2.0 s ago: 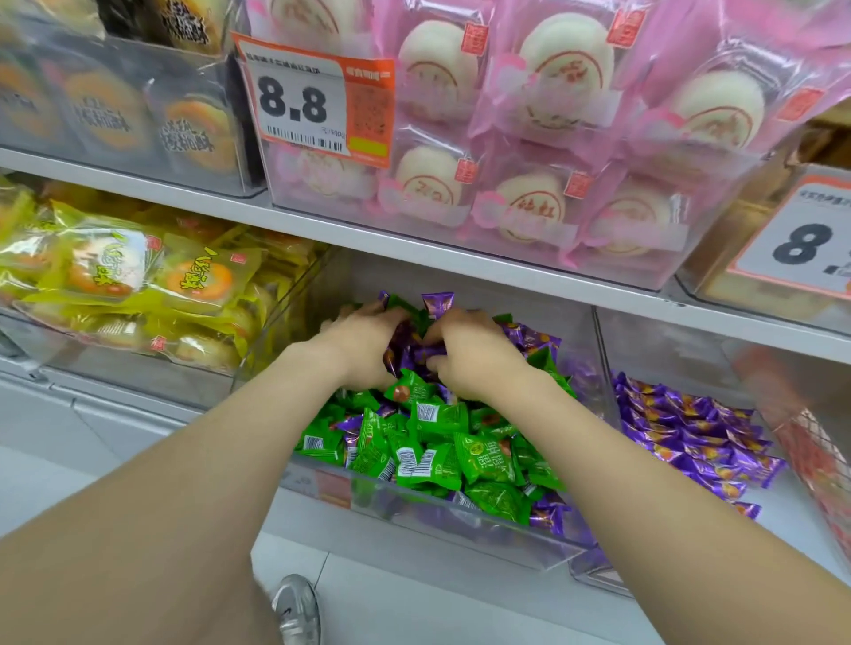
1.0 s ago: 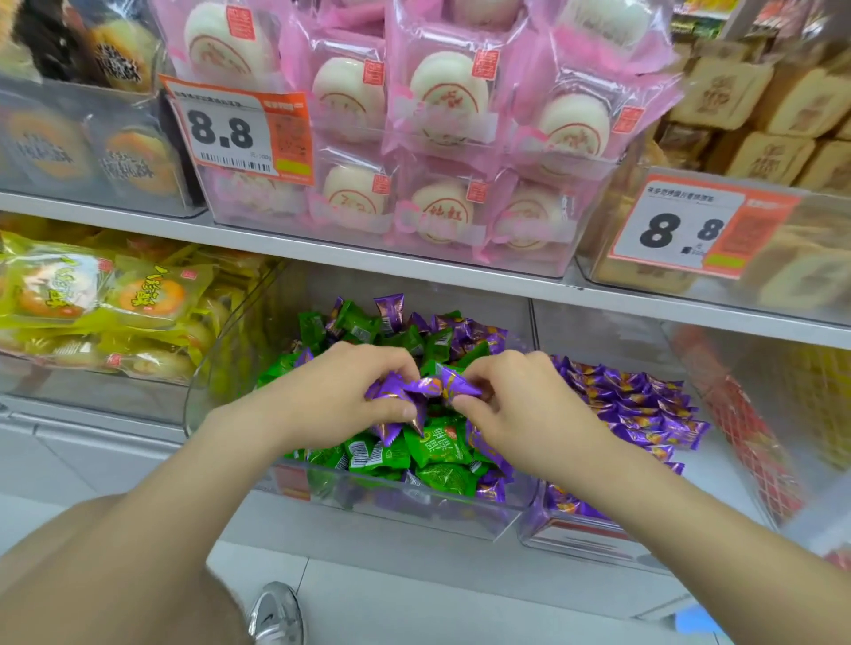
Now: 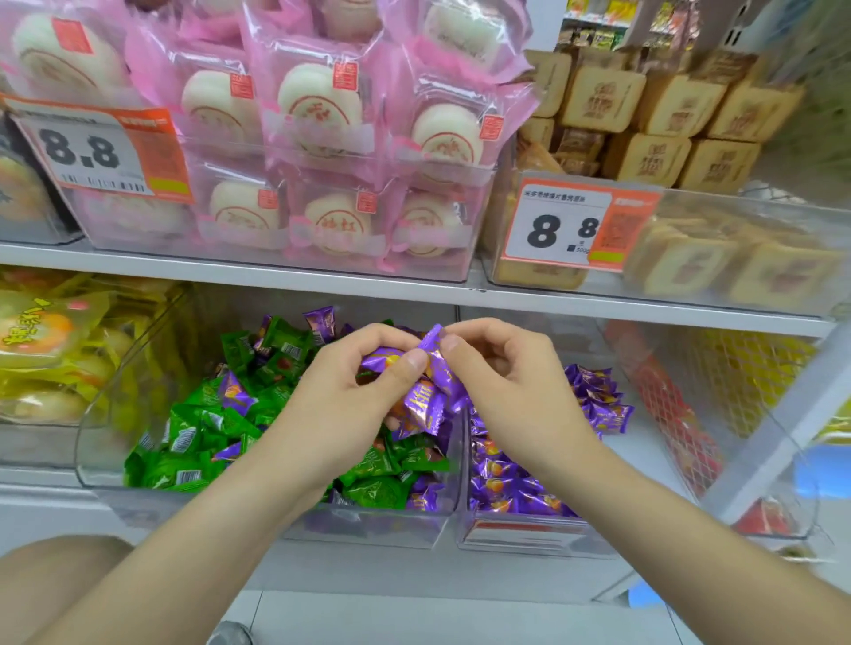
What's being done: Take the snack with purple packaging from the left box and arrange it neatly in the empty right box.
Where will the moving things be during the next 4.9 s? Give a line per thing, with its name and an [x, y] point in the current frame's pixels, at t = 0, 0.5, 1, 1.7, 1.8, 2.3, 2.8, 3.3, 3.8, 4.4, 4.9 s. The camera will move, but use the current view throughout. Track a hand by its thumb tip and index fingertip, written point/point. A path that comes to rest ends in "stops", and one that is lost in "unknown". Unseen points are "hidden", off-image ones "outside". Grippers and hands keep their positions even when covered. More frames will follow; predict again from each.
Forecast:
purple snack packet: [441, 362] [561, 393] [635, 412] [618, 424] [620, 423] [615, 419] stops
purple snack packet: [419, 403] [528, 437] [588, 414] [581, 432] [581, 432] [593, 418] [627, 428] [621, 438] [619, 434] stops
purple snack packet: [383, 360] [502, 384] [583, 440] [571, 455] [571, 455] [582, 444] [579, 448] [579, 452] [611, 451] [642, 455] [635, 453]
left hand: [421, 358]/[428, 360] [533, 382]/[533, 390] [603, 438]/[591, 400] [598, 457]/[582, 427] [597, 456]/[583, 427] [618, 452]/[599, 419] [604, 461]/[591, 434] [604, 461]/[593, 447] [631, 471]/[598, 429] [614, 501]/[611, 504] [614, 499]/[611, 504]
right hand: [449, 339]/[438, 347] [581, 393]/[552, 373] [647, 415]/[638, 402] [621, 432]/[609, 417] [618, 435]/[610, 415] [608, 446]/[601, 424] [632, 439]/[630, 426] [616, 446]/[624, 431] [625, 472]/[605, 449] [635, 459]/[634, 449] [632, 459]/[631, 443]

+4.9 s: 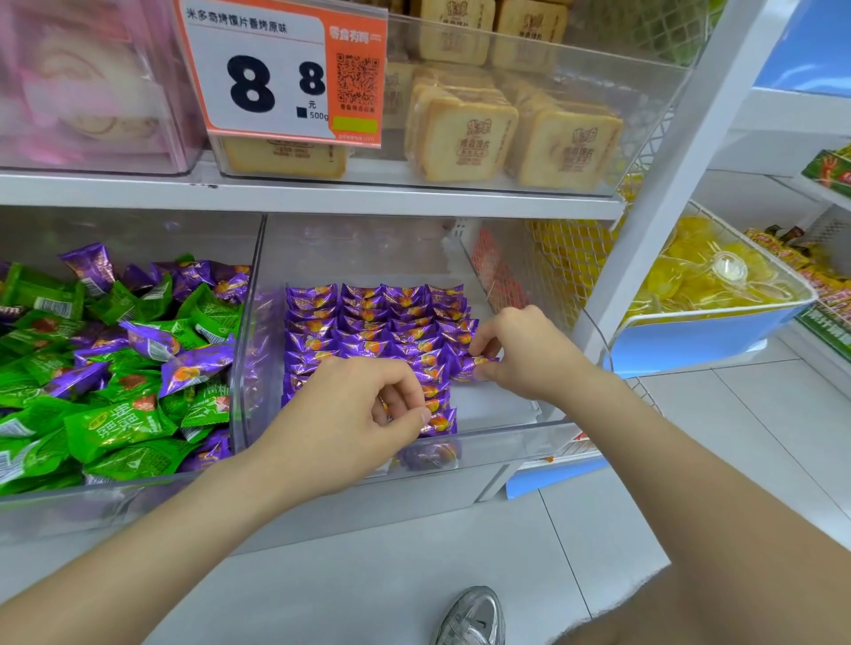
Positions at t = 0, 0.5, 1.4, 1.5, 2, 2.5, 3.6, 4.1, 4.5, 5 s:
purple snack packet: hidden hidden hidden hidden outside [188, 277] [485, 375] stops
purple snack packet: hidden hidden [21, 355] [11, 355] outside outside [404, 388] [411, 393] [418, 383] [471, 408]
purple snack packet: hidden hidden hidden hidden hidden [96, 326] [374, 391] [379, 393] [381, 383] [402, 392]
left hand: [425, 414]/[419, 420] [413, 404]/[417, 402] [92, 398]/[64, 381] [72, 377]/[57, 372] [81, 297]/[130, 281] [177, 307]/[158, 301] [420, 394]/[404, 375] [423, 403]/[411, 381] [428, 404]/[422, 371] [456, 427]/[452, 389]
right hand: [473, 370]/[472, 355] [469, 328]/[456, 324] [191, 398]/[85, 300] [179, 386]/[103, 319] [128, 299]/[116, 257] [247, 317]/[243, 263] [487, 379]/[486, 366] [481, 384]/[481, 370] [459, 344]/[456, 346] [474, 391]/[468, 391]

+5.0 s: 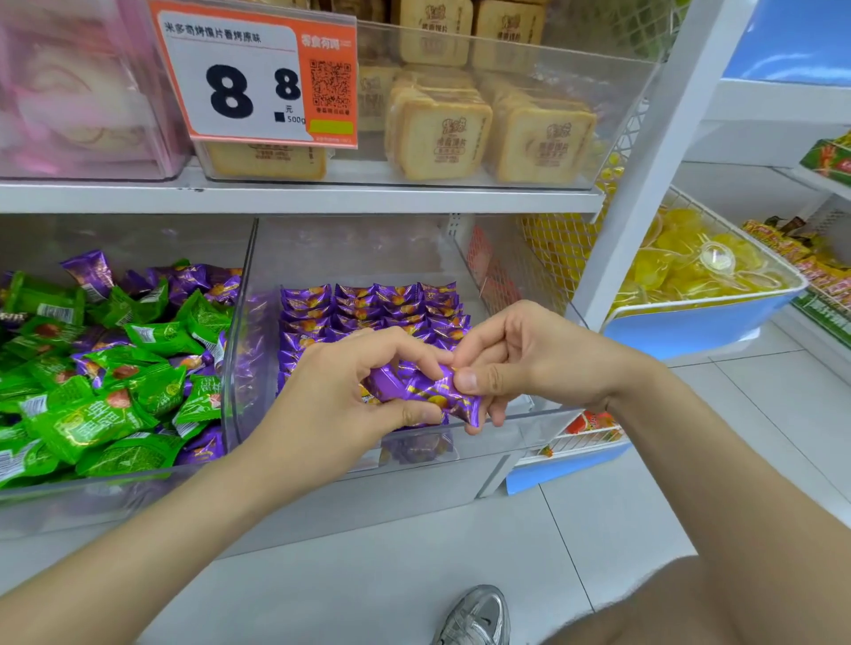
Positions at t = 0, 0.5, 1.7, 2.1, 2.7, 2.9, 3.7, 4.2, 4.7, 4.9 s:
purple snack packet: [444, 394] [468, 390] [469, 390] [469, 390] [469, 390] [469, 390] hidden hidden hidden hidden
purple snack packet: [387, 384] [410, 367] [409, 370] [444, 357] [469, 403] stops
left hand: [440, 417]/[435, 380] [404, 383]/[431, 354] [412, 379]/[416, 358] [416, 360]/[425, 346] [408, 387]/[421, 391] [408, 389]/[423, 393] [260, 354]/[252, 361] outside outside outside
right hand: [458, 382]/[453, 383] [481, 385]/[475, 380] [460, 340]/[468, 359] [465, 359]/[459, 345] [488, 399]/[481, 395] [487, 402]/[480, 398] [315, 350]/[277, 347] [100, 352]/[81, 336] [112, 376]/[103, 329] [112, 383]/[114, 347]

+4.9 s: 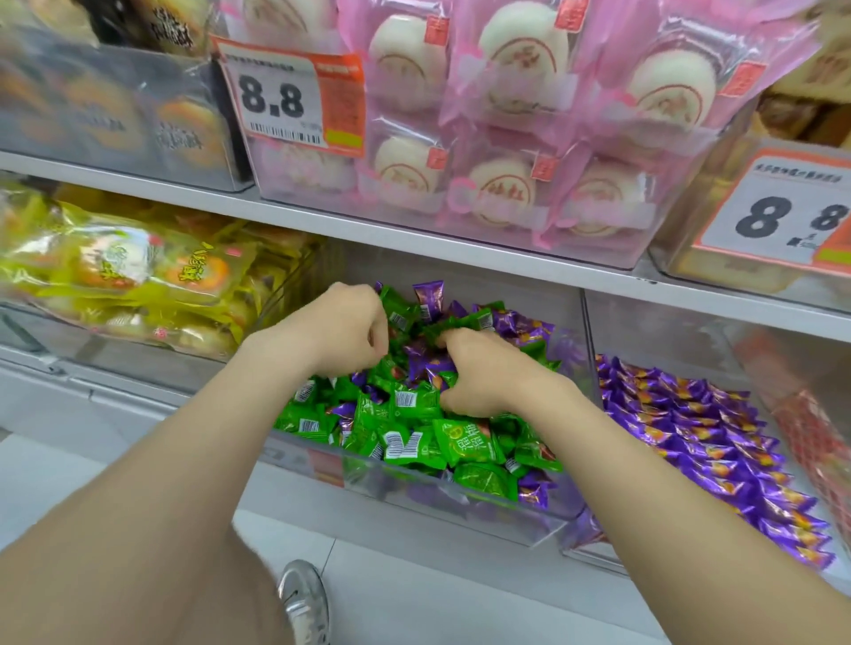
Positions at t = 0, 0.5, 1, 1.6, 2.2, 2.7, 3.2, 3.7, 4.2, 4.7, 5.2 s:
purple snack packet: hidden [475, 344] [512, 365] [569, 358] [761, 423] outside [823, 562] [802, 566] outside hidden hidden
purple snack packet: hidden hidden [445, 374] [470, 380] [648, 421] [817, 515] [779, 515] [786, 527] [814, 526] outside [834, 572]
purple snack packet: hidden hidden hidden [506, 332] [613, 382] [791, 472] [761, 478] [771, 487] [813, 490] [817, 517] [805, 533]
left hand: [365, 347]/[373, 354] [419, 367]/[410, 364] [428, 361]/[418, 356] [524, 324]/[523, 371] [655, 381]/[630, 396] [848, 488]/[804, 483] [805, 483]/[759, 482] [818, 493]/[764, 492] outside/[787, 493] outside/[773, 495] [795, 577]/[766, 531]
right hand: [451, 398]/[447, 365] [463, 352]/[467, 317] [495, 379]/[514, 353] [509, 366]/[538, 347] [705, 466]/[704, 395] [833, 544]/[824, 527] [833, 583]/[820, 551] outside/[842, 580] outside/[838, 486] outside outside

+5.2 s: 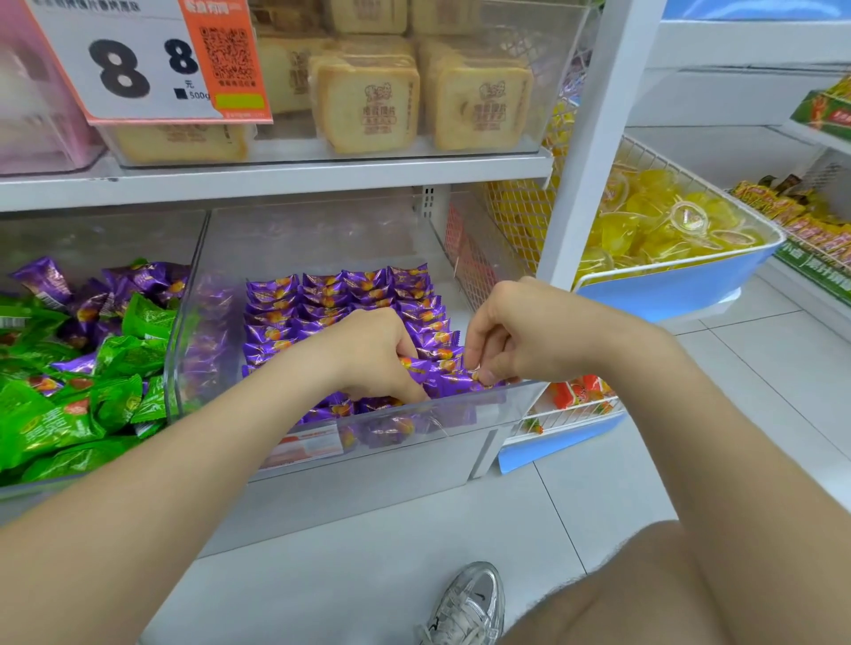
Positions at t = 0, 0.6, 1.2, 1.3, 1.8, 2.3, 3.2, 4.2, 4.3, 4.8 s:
purple snack packet: [452, 383] [452, 392] [453, 403] [454, 403] [442, 392] stops
purple snack packet: [416, 364] [421, 370] [408, 364] [407, 366] [348, 333] [328, 329] [380, 311] [451, 280] [450, 277] [446, 269]
left hand: [423, 401]/[382, 377] [426, 400]/[391, 388] [431, 381]/[419, 379] [432, 384]/[419, 382] [360, 335]/[363, 352] [340, 334]/[350, 340] [374, 320]/[372, 306] [434, 264]/[447, 271] [429, 267]/[438, 270] [421, 258]/[426, 259]
right hand: [483, 373]/[472, 369] [481, 377]/[465, 381] [461, 384]/[467, 388] [462, 380]/[479, 378] [448, 333]/[458, 310] [445, 330]/[447, 348] [398, 297]/[400, 302] [524, 245]/[519, 254] stops

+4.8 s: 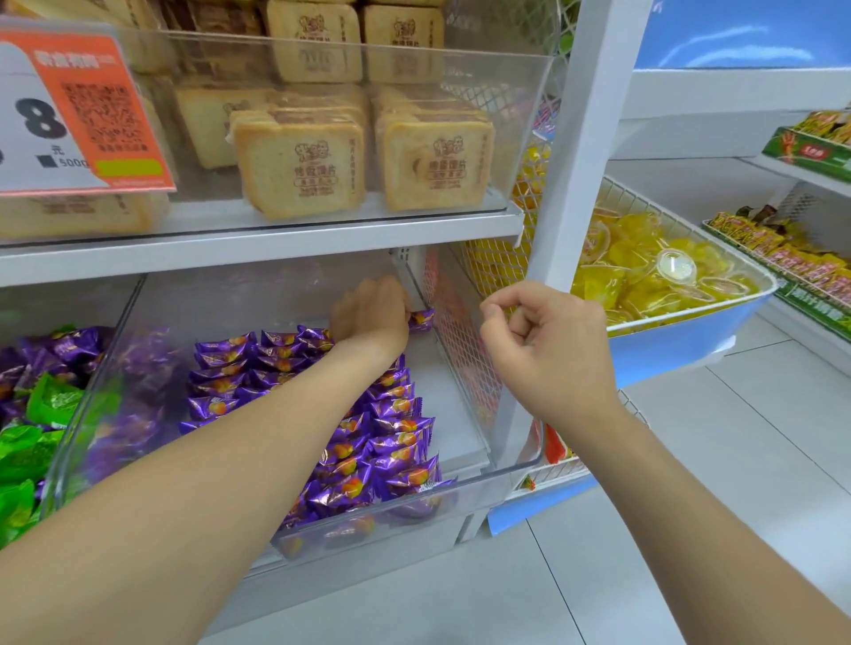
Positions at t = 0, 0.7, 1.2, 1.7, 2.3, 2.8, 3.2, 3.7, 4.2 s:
purple snack packet: hidden [409, 342] [415, 349] [431, 320] [425, 325] [398, 331] [367, 339] stops
purple snack packet: hidden hidden hidden hidden hidden hidden outside [39, 377] outside
left hand: [393, 309]/[399, 310] [407, 353]/[438, 322] [400, 361]/[391, 355] [417, 314]/[424, 307] [409, 319]/[412, 318] [224, 398]/[203, 413] [16, 382]/outside [133, 413]/[114, 386] [8, 426]/[31, 397]
right hand: [496, 309]/[490, 319] [402, 368]/[421, 333] [448, 333]/[452, 327] [517, 291]/[508, 306] [499, 300]/[493, 314] [253, 415]/[239, 411] [1, 413]/[30, 424] [51, 361]/[91, 379] [21, 402]/outside

